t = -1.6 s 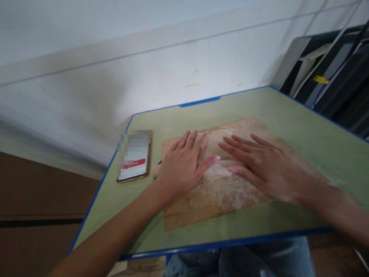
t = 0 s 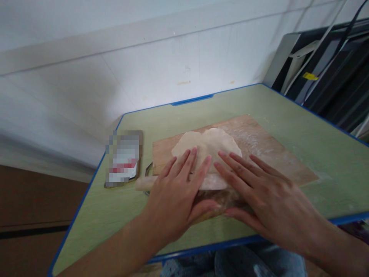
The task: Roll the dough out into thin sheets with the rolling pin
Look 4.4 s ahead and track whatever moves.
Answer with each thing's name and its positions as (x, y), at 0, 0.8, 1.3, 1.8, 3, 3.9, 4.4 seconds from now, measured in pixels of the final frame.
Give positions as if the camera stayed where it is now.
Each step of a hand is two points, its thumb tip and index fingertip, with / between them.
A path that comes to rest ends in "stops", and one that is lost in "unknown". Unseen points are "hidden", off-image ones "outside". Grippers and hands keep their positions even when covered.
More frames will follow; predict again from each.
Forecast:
wooden rolling pin: (201, 182) (206, 156) (202, 170) (202, 183) (213, 107) (216, 105) (211, 111)
flat sheet of dough: (208, 154) (208, 154) (208, 154) (208, 154) (210, 152) (207, 161) (217, 178)
left hand: (221, 203)/(209, 158) (204, 131)/(203, 130) (210, 171)/(201, 145) (210, 197)/(207, 168) (201, 138)/(198, 136) (212, 133)/(206, 138) (191, 140)/(188, 144)
right hand: (223, 205)/(216, 164) (214, 147)/(205, 130) (217, 186)/(209, 151) (227, 186)/(217, 171) (228, 122)/(234, 123) (232, 119)/(237, 121) (230, 124)/(234, 125)

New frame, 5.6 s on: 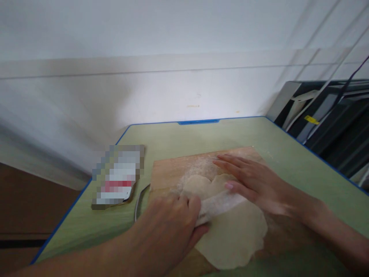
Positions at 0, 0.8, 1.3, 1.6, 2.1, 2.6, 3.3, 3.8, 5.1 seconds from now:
wooden rolling pin: (214, 205) (206, 184) (203, 172) (201, 168) (203, 174) (202, 181) (202, 167) (199, 160) (202, 166)
left hand: (201, 226)/(193, 223) (198, 199)/(190, 193) (198, 176)/(185, 177) (195, 166)/(183, 171) (196, 183)/(185, 181) (197, 194)/(191, 170) (195, 159)/(187, 156) (189, 147)/(180, 155) (189, 156)/(186, 158)
right hand: (226, 185)/(216, 163) (206, 159)/(207, 156) (202, 139)/(213, 153) (206, 133)/(212, 146) (217, 155)/(214, 156) (226, 172)/(220, 159) (216, 153)/(214, 155) (216, 147)/(217, 150) (218, 160)/(215, 157)

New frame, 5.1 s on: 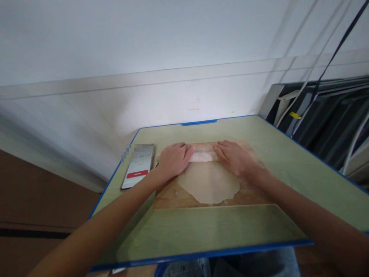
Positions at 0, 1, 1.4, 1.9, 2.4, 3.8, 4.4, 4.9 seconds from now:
wooden rolling pin: (203, 157) (202, 172) (203, 170) (203, 168) (203, 166) (200, 159) (201, 156) (198, 151)
left hand: (192, 149)/(189, 152) (191, 158)/(192, 149) (192, 156)/(193, 149) (193, 153)/(193, 150) (193, 149)/(192, 150) (199, 144)/(192, 149) (196, 139)/(191, 143) (190, 132)/(188, 137)
right hand: (216, 151)/(214, 150) (215, 163)/(215, 160) (218, 160)/(214, 160) (220, 157)/(214, 156) (218, 151)/(215, 152) (212, 149)/(209, 144) (211, 143)/(212, 146) (211, 136)/(213, 142)

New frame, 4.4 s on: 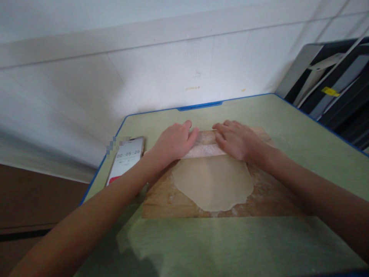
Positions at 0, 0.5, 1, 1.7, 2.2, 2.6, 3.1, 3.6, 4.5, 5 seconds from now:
wooden rolling pin: (203, 151) (200, 143) (198, 140) (199, 145) (208, 154) (205, 153) (208, 167) (210, 179) (215, 182) (204, 166)
left hand: (197, 129)/(190, 134) (188, 120)/(186, 126) (188, 120)/(187, 124) (189, 126)/(188, 128) (199, 151)/(196, 148) (184, 163)/(182, 155) (184, 184)/(179, 176) (192, 193)/(187, 180) (198, 216)/(187, 186) (189, 179)/(180, 178)
right hand: (217, 134)/(217, 136) (216, 125)/(217, 131) (217, 122)/(216, 124) (220, 132)/(215, 135) (226, 143)/(224, 143) (228, 140)/(229, 149) (236, 149)/(237, 157) (232, 152)/(220, 138) (239, 165)/(225, 146) (212, 136)/(210, 125)

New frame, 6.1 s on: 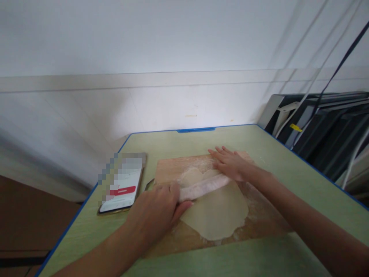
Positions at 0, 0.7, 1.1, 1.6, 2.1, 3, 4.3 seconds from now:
wooden rolling pin: (202, 188) (203, 195) (203, 198) (199, 191) (197, 189) (202, 194) (203, 198)
left hand: (187, 200)/(175, 200) (190, 209)/(174, 208) (190, 208)/(176, 210) (187, 204)/(175, 208) (184, 204)/(174, 208) (188, 209)/(175, 211) (190, 212)/(174, 212)
right hand: (214, 161)/(209, 152) (221, 169)/(216, 154) (224, 175)/(216, 159) (211, 159)/(208, 147) (206, 155)/(206, 143) (217, 168)/(211, 157) (226, 180)/(217, 164)

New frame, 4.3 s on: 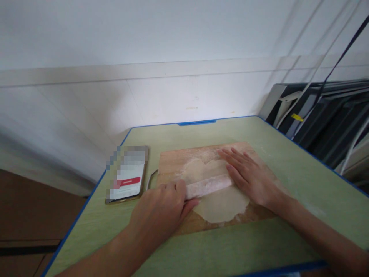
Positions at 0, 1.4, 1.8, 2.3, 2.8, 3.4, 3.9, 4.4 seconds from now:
wooden rolling pin: (205, 186) (204, 186) (204, 186) (198, 178) (198, 178) (202, 187) (206, 196) (200, 183)
left hand: (194, 199)/(178, 199) (192, 199)/(177, 200) (191, 197)/(178, 199) (186, 189)/(175, 194) (186, 190)/(175, 194) (192, 198)/(177, 199) (197, 205)/(181, 203) (190, 195)/(176, 199)
right hand: (228, 169)/(218, 154) (224, 168)/(216, 153) (222, 163)/(215, 150) (205, 150)/(204, 140) (200, 151)/(201, 139) (222, 169)/(213, 154) (233, 195)/(224, 171) (207, 159)/(204, 149)

